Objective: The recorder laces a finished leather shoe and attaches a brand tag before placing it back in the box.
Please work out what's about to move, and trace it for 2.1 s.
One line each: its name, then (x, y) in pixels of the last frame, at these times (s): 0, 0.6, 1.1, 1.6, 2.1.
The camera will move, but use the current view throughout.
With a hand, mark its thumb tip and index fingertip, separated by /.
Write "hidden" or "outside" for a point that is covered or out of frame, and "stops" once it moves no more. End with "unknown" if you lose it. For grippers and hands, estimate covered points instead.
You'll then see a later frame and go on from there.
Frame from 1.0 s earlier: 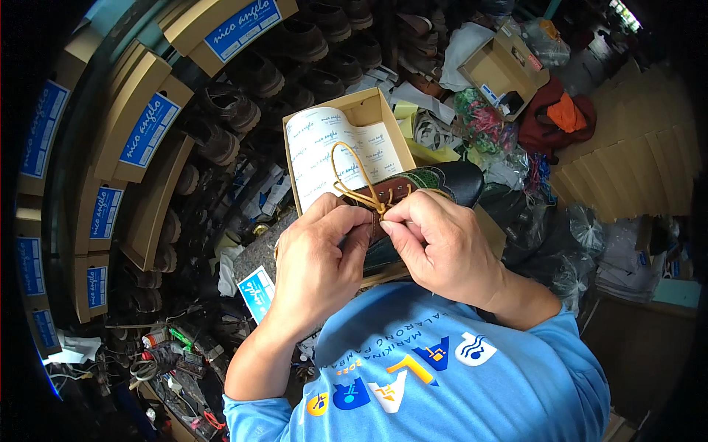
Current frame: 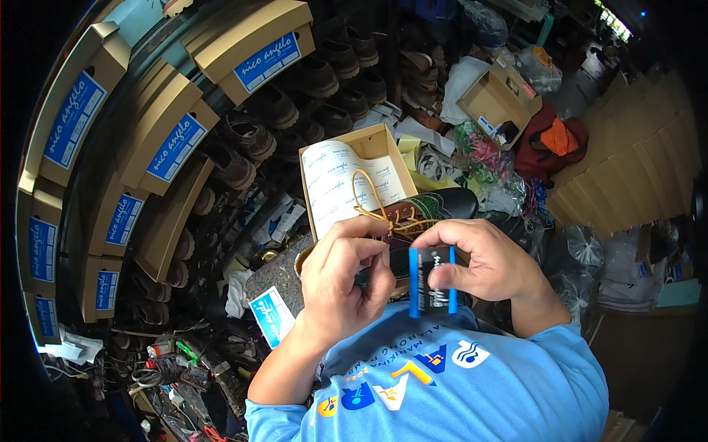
black and blue brand tag: (433, 281) (397, 265) stops
left hand: (382, 255)/(380, 248) (374, 262)/(366, 228) (374, 254)/(316, 198) (374, 250)/(321, 186) (374, 248)/(324, 180)
right hand: (425, 291)/(417, 248) (399, 257)/(390, 239) (396, 247)/(394, 232) (397, 247)/(396, 233) (400, 243)/(399, 235)

